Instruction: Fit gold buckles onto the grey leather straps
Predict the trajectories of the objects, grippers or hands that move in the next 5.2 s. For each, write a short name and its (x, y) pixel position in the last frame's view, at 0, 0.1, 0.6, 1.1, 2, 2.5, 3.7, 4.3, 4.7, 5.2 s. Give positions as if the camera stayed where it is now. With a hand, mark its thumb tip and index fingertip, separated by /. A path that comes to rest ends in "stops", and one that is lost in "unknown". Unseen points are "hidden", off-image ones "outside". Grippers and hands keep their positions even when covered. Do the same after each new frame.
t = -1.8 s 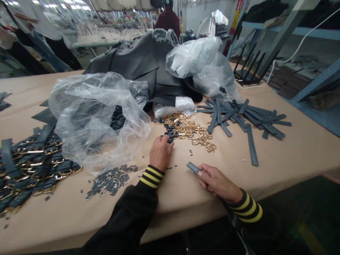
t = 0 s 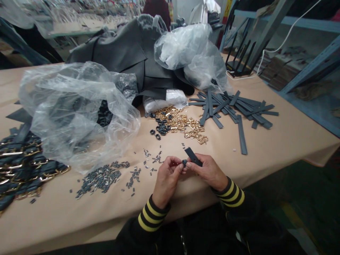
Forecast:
grey leather strap: (195, 159) (195, 159) (189, 158) (187, 171) (186, 159) (195, 150) (193, 161) (188, 167) (188, 174) (187, 168)
gold buckle: hidden hidden hidden hidden hidden hidden (185, 166) (180, 162) (187, 172) (186, 172)
left hand: (184, 165)/(182, 164) (184, 165)/(182, 163) (182, 165)/(181, 165) (183, 167)/(186, 168) (179, 153)/(180, 165) (176, 129)/(176, 132) (185, 165)/(186, 169) (179, 163)/(181, 161) (185, 171)/(186, 170) (188, 171)/(188, 170)
right hand: (188, 164)/(187, 166) (187, 164)/(188, 166) (190, 161)/(189, 169) (190, 172)/(194, 180) (189, 162)/(190, 167) (198, 154)/(197, 154) (188, 166)/(192, 169) (192, 169)/(187, 169) (194, 177)/(190, 178) (189, 172)/(188, 170)

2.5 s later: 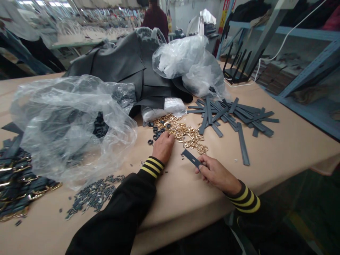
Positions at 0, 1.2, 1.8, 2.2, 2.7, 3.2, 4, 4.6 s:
grey leather strap: (195, 161) (193, 175) (188, 182) (187, 191) (186, 184) (185, 184) (197, 198) (189, 203)
gold buckle: hidden (185, 180) (178, 177) (186, 189) (186, 188) (186, 187) (186, 187) (186, 191)
left hand: (175, 139)/(175, 142) (185, 180)/(186, 183) (178, 178)/(180, 175) (185, 188)/(185, 186) (188, 188)/(188, 186) (181, 183)/(182, 184) (187, 182)/(183, 182) (188, 198)/(186, 189)
right hand: (198, 166)/(197, 167) (188, 181)/(192, 184) (192, 185)/(187, 184) (194, 195)/(190, 195) (189, 188)/(188, 186) (191, 188)/(189, 188) (188, 188)/(192, 182) (187, 197)/(189, 195)

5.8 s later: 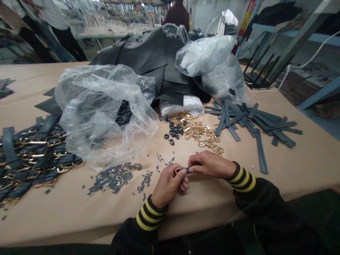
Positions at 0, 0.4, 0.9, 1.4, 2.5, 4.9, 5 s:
grey leather strap: (189, 170) (190, 167) (189, 166) (205, 166) (208, 173) hidden hidden
grey leather strap: hidden hidden hidden hidden hidden (227, 136) (218, 147)
gold buckle: (178, 170) (175, 169) (176, 169) (182, 173) (183, 177) hidden hidden
small dark keeper loop: (172, 142) (180, 150) (193, 165) (195, 171) (198, 176) hidden hidden
left hand: (188, 169)/(187, 175) (185, 167)/(184, 174) (186, 168)/(185, 173) (192, 173)/(190, 177) (195, 176)/(193, 181) (168, 170)/(168, 165) (193, 178)/(197, 174)
right hand: (191, 168)/(190, 169) (172, 140)/(172, 140) (196, 164)/(194, 165) (199, 171)/(193, 169) (210, 173)/(207, 167) (228, 151)/(226, 149) (219, 172)/(217, 171)

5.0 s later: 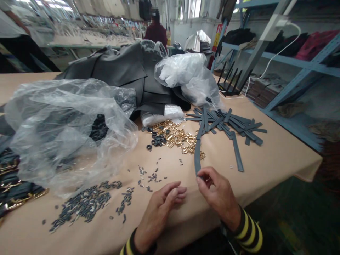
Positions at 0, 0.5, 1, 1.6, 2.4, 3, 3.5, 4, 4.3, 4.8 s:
grey leather strap: (198, 154) (174, 190) (183, 188) (190, 201) (199, 209) (203, 213) (175, 178) (190, 194) (186, 172) (198, 188)
left hand: (175, 189)/(180, 184) (157, 172)/(158, 172) (169, 178)/(166, 182) (170, 179)/(169, 184) (177, 184)/(181, 181) (177, 183)/(180, 183) (178, 179)/(174, 184) (185, 188)/(179, 189) (158, 157)/(156, 159) (159, 152)/(157, 155)
right hand: (200, 179)/(199, 178) (196, 214)/(196, 206) (190, 201)/(185, 185) (180, 192)/(178, 199) (181, 187)/(179, 186) (180, 188)/(179, 189) (184, 188)/(180, 186) (181, 189)/(186, 188) (188, 177)/(189, 174) (184, 173)/(183, 176)

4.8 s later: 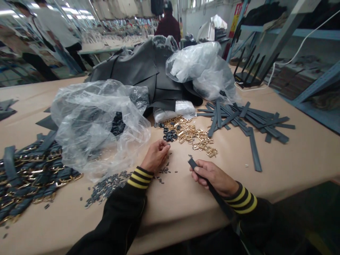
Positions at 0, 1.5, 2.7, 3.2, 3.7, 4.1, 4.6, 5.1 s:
grey leather strap: (208, 183) (194, 182) (196, 173) (203, 161) (195, 170) (200, 177) (200, 174) (200, 174)
gold buckle: hidden hidden hidden hidden (184, 164) (191, 170) stops
left hand: (169, 146)/(168, 149) (191, 182)/(190, 183) (186, 163)/(187, 167) (183, 141)/(184, 144) (185, 164)/(185, 167) (189, 172)/(190, 172) (191, 177)/(194, 179) (190, 176)/(192, 176)
right hand: (194, 168)/(192, 171) (196, 185)/(199, 196) (200, 177)/(201, 181) (204, 166)/(205, 169) (199, 173)/(200, 180) (196, 176)/(196, 182) (197, 175)/(194, 176) (197, 174)/(193, 174)

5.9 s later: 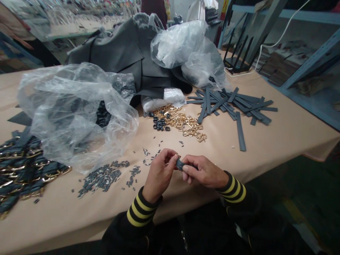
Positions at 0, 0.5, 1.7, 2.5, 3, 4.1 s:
grey leather strap: (181, 165) (188, 162) (181, 167) stops
gold buckle: (179, 157) (182, 158) (173, 169) (182, 172) (177, 165) (171, 167)
left hand: (178, 156)/(178, 159) (180, 163)/(181, 164) (173, 170)/(173, 169) (178, 175)/(182, 176) (176, 169)/(177, 170) (171, 163)/(171, 171)
right hand: (184, 169)/(182, 173) (181, 163)/(180, 160) (181, 170)/(175, 159) (185, 177)/(182, 170) (181, 171)/(179, 169) (186, 167)/(181, 169)

